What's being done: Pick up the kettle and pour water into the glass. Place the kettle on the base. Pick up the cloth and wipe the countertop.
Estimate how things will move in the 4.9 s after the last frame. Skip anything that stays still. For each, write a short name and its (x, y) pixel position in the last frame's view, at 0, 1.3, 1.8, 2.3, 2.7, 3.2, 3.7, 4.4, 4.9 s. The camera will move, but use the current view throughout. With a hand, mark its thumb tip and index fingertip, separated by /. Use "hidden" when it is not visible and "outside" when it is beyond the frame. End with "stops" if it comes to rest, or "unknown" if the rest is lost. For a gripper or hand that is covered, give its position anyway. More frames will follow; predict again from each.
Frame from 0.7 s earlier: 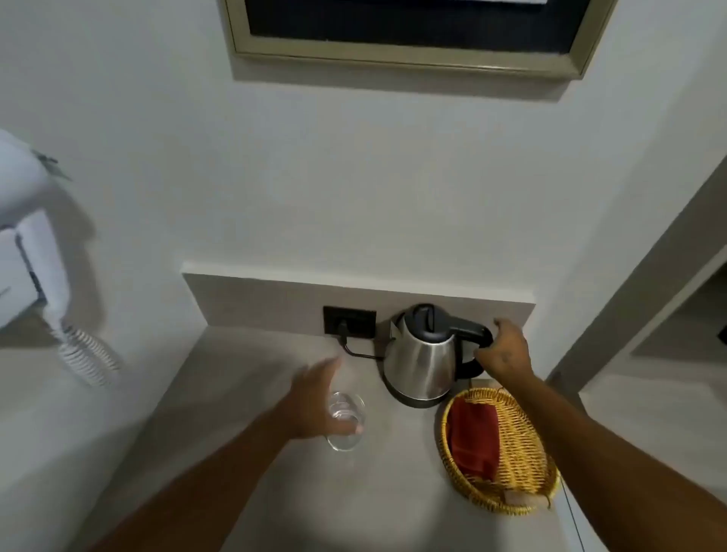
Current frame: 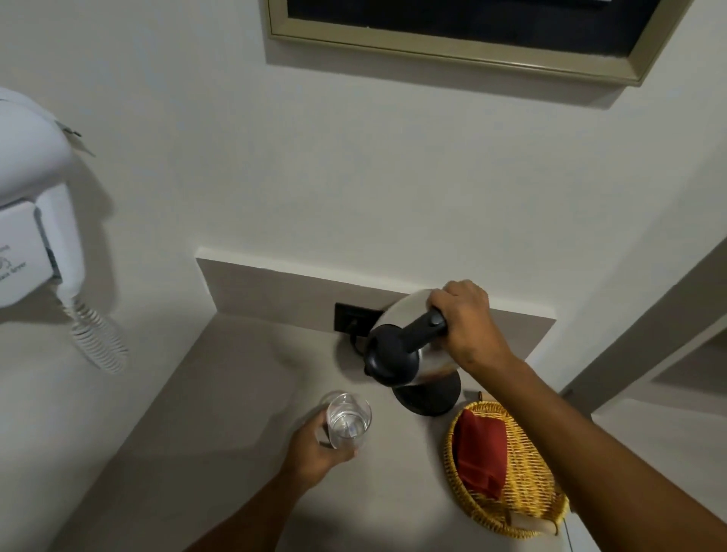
stainless steel electric kettle: (411, 339) (396, 321) (396, 329) (418, 363) (436, 359) stops
clear drinking glass: (348, 420) (347, 420) (347, 422) (348, 422) (346, 424) (346, 424) (346, 424) (302, 432) (258, 429)
red cloth: (480, 453) (480, 453) (480, 453) (480, 453) (480, 453) (480, 439) (479, 426) (370, 414) (378, 427)
left hand: (354, 458)/(344, 414) (355, 459)/(343, 415) (356, 460)/(343, 415) (353, 461)/(341, 421) (352, 465)/(345, 427) (353, 472)/(331, 414) (347, 478)/(319, 423) (324, 458)/(311, 415) (283, 445)/(272, 413)
right hand: (434, 320)/(432, 316) (408, 311)/(394, 317) (405, 319)/(393, 324) (457, 347)/(448, 337) (488, 346)/(486, 340) (463, 410)/(496, 399) (459, 433)/(481, 421) (353, 429)/(372, 408) (368, 451)/(377, 427)

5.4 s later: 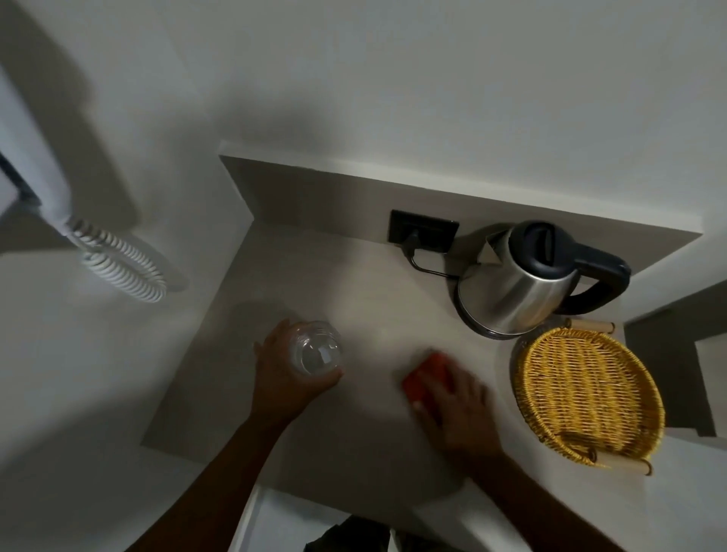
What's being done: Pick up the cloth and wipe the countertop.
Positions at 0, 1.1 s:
clear drinking glass: (316, 351) (435, 344)
red cloth: (427, 380) (565, 356)
left hand: (342, 369)/(322, 332) (454, 375)/(442, 324)
right hand: (418, 403)/(423, 373) (535, 358)/(565, 344)

